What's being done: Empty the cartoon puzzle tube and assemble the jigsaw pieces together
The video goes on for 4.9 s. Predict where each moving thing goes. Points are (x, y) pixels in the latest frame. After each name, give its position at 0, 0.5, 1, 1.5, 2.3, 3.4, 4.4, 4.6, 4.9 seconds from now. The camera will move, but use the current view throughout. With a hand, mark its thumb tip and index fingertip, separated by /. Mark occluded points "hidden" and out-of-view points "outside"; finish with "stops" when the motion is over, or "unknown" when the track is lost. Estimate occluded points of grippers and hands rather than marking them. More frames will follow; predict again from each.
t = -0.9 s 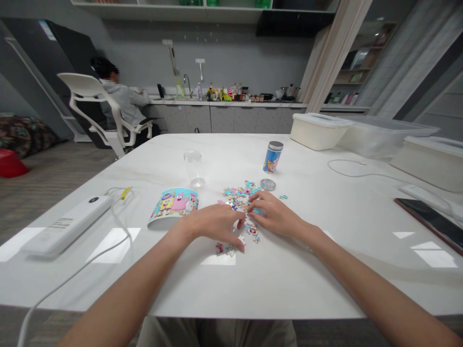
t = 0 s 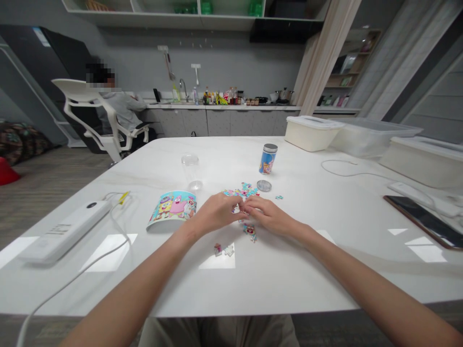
white and light blue jigsaw piece: (242, 209) (248, 200) (253, 209) (254, 209) (262, 186) hidden hidden hidden hidden
left hand: (245, 214)/(240, 213) (244, 203)/(243, 201) (241, 202)/(246, 200) (248, 209)/(244, 201) (237, 217)/(234, 216) (223, 206)/(221, 205) (221, 215)/(221, 213) (222, 212)/(222, 212) (222, 214)/(222, 209)
right hand: (246, 207)/(243, 219) (247, 199)/(251, 212) (248, 203)/(252, 201) (249, 204)/(250, 203) (265, 188)/(265, 189) (278, 198)/(274, 196) (272, 199)/(268, 198) (264, 200)/(260, 201) (252, 224)/(248, 222)

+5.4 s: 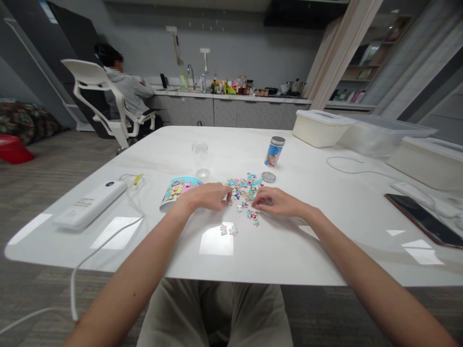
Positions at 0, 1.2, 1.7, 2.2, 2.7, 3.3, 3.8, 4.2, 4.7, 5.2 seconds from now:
white jigsaw piece with dark markings: (240, 207) (240, 207) (240, 207) (251, 191) (254, 197) (249, 221) stops
left hand: (223, 203)/(227, 202) (223, 209)/(223, 210) (228, 210)/(234, 207) (257, 190)/(244, 198) (256, 198)/(249, 205) (246, 223)/(243, 224) (247, 222)/(243, 222) (247, 222)/(244, 223) (248, 224)/(242, 223) (251, 221)/(245, 219)
right hand: (257, 207)/(252, 208) (257, 206)/(254, 207) (257, 207)/(253, 209) (252, 194)/(252, 200) (254, 196)/(256, 197) (259, 223)/(259, 221) (258, 226)/(259, 222) (257, 226)/(260, 223) (258, 226)/(259, 223) (258, 217)/(259, 218)

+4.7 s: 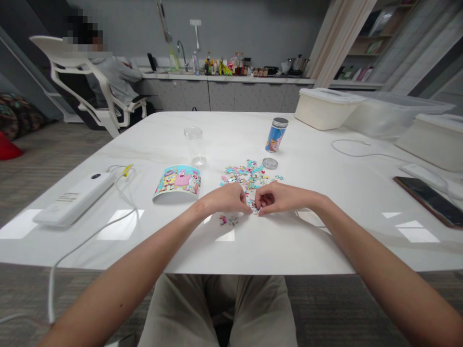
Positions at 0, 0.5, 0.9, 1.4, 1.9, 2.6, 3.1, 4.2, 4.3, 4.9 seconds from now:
left hand: (249, 214)/(242, 213) (252, 211)/(245, 209) (253, 207)/(245, 206) (254, 209)/(252, 199) (244, 194)/(241, 188) (237, 188)/(235, 187) (236, 210)/(235, 209) (217, 222)/(223, 212) (218, 223)/(223, 211) (220, 217)/(224, 207)
right hand: (259, 216)/(261, 213) (259, 206)/(260, 208) (257, 198)/(254, 200) (272, 175)/(269, 177) (262, 189)/(263, 188) (258, 189)/(258, 187) (263, 185)/(261, 187) (267, 181)/(266, 183) (268, 181)/(266, 183) (277, 172)/(274, 174)

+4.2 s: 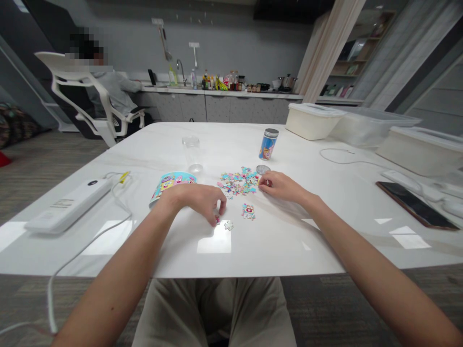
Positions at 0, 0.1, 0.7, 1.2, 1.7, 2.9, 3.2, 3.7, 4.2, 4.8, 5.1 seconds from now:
pale patterned jigsaw piece: hidden hidden (230, 196) (230, 199) (229, 201) (242, 215) (247, 216) (250, 218) stops
left hand: (213, 226)/(219, 217) (214, 227)/(219, 215) (216, 221)/(220, 212) (231, 197)/(226, 192) (228, 203)/(227, 199) (242, 216)/(246, 220) (247, 220)/(250, 218) (241, 206)/(241, 210) (256, 245)/(256, 229) (254, 246)/(254, 230) (250, 243)/(250, 227)
right hand: (261, 186)/(260, 189) (261, 186)/(260, 188) (270, 178)/(267, 180) (268, 179)/(266, 181) (267, 179)/(266, 182) (262, 183)/(261, 187) (254, 207)/(253, 208) (253, 217)/(252, 213) (253, 216)/(249, 210) stops

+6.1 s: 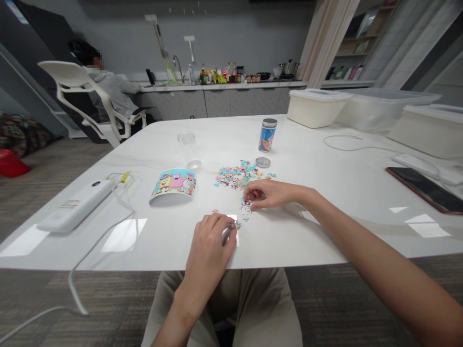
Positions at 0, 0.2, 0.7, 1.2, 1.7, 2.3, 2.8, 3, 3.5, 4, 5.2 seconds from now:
white jigsaw piece: (236, 226) (242, 226) (247, 224) stops
left hand: (231, 230)/(235, 227) (237, 230)/(242, 228) (241, 229)/(245, 230) (247, 235)/(251, 232) (246, 235)/(251, 232) (245, 234)/(249, 232) (234, 215)/(236, 211) (228, 179)/(227, 180) (220, 183)/(224, 183) (227, 192)/(232, 190) (224, 186)/(227, 190)
right hand: (251, 210)/(248, 204) (251, 210)/(247, 203) (251, 210)/(248, 204) (252, 210)/(248, 203) (251, 210)/(248, 204) (244, 213)/(249, 204) (253, 185)/(251, 188) (268, 167)/(263, 169) (264, 185)/(265, 181) (258, 183)/(255, 181) (259, 183)/(256, 182)

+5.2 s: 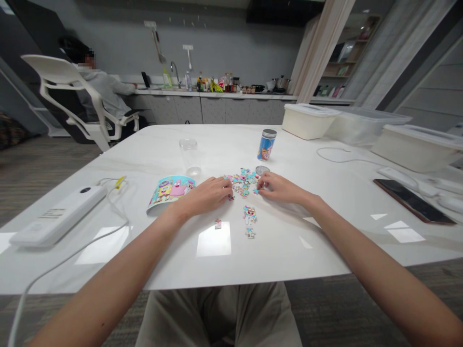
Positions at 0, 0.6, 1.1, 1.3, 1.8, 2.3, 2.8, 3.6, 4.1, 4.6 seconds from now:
pink jigsaw piece: (218, 224) (218, 224) (217, 223) (217, 226) (219, 227) (224, 217) stops
left hand: (225, 195)/(228, 199) (221, 194)/(221, 194) (214, 226)/(209, 216) (215, 234)/(216, 224) (217, 226)/(218, 226) (220, 200)/(225, 203) (210, 188)/(211, 190) (210, 190)/(213, 188) (214, 194)/(218, 194) (214, 194)/(216, 194)
right hand: (260, 191)/(257, 191) (259, 192)/(260, 192) (274, 176)/(266, 178) (268, 178)/(264, 182) (285, 172)/(278, 175) (275, 181)/(271, 182) (272, 184)/(271, 185) (270, 184)/(270, 185) (270, 183)/(271, 185) (261, 187)/(254, 186)

